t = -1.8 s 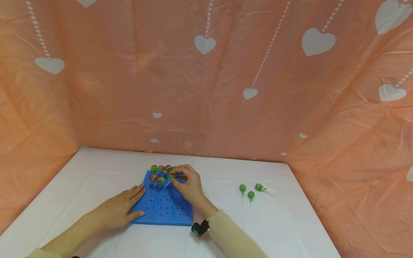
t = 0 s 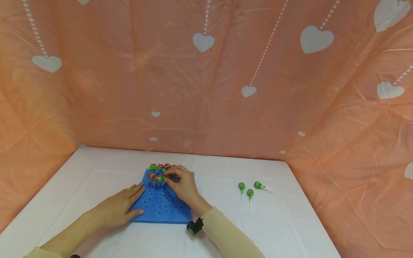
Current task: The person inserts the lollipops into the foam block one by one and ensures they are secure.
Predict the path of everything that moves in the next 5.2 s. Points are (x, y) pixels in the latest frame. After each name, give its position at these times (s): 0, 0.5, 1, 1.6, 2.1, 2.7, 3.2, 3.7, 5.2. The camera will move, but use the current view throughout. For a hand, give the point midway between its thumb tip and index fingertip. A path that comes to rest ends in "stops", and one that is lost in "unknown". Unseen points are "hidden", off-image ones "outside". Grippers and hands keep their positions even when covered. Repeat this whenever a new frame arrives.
right hand: (162, 178) (161, 179) (161, 179) (164, 177) (187, 174) (217, 173) (241, 178) (252, 187) (247, 185)

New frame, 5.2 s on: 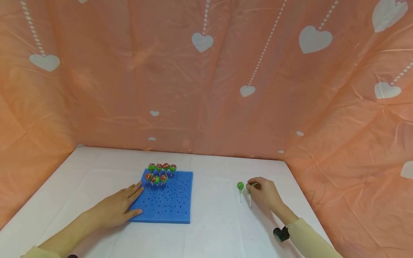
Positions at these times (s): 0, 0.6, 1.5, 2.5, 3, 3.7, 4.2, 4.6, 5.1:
green and red wrapped lollipop: (249, 188) (237, 175) (204, 171) (179, 175) (173, 175) stops
right hand: (245, 185) (234, 175) (202, 171) (176, 174) (171, 176) (168, 177) (167, 178) (168, 177) (178, 176)

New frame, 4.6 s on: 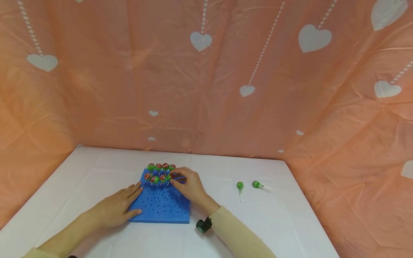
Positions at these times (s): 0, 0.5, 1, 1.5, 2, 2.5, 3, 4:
right hand: (167, 177) (178, 176) (197, 172) (223, 171) (237, 177) (238, 182) stops

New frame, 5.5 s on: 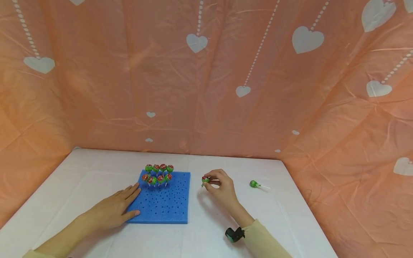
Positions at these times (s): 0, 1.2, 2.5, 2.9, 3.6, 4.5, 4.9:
green and red wrapped lollipop: (205, 180) (170, 182) (156, 187) (154, 188) stops
right hand: (202, 181) (165, 183) (152, 187) (149, 189) (151, 188) (192, 177) (214, 175)

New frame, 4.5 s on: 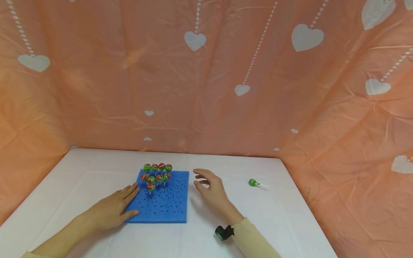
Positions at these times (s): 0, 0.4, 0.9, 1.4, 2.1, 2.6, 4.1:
green and red wrapped lollipop: (253, 183) (253, 183) (253, 183) (253, 183) (253, 181) (253, 181) (215, 177)
right hand: (191, 177) (213, 174) (238, 173) (249, 173) (249, 183) (249, 183) (211, 176)

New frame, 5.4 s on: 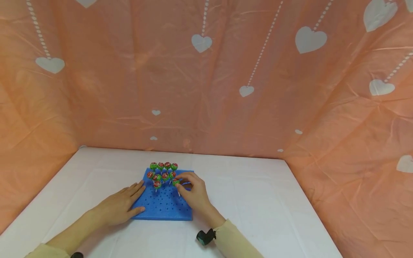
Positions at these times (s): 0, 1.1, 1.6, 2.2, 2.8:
green and red wrapped lollipop: (176, 183) (165, 183) stops
right hand: (172, 182) (162, 182) stops

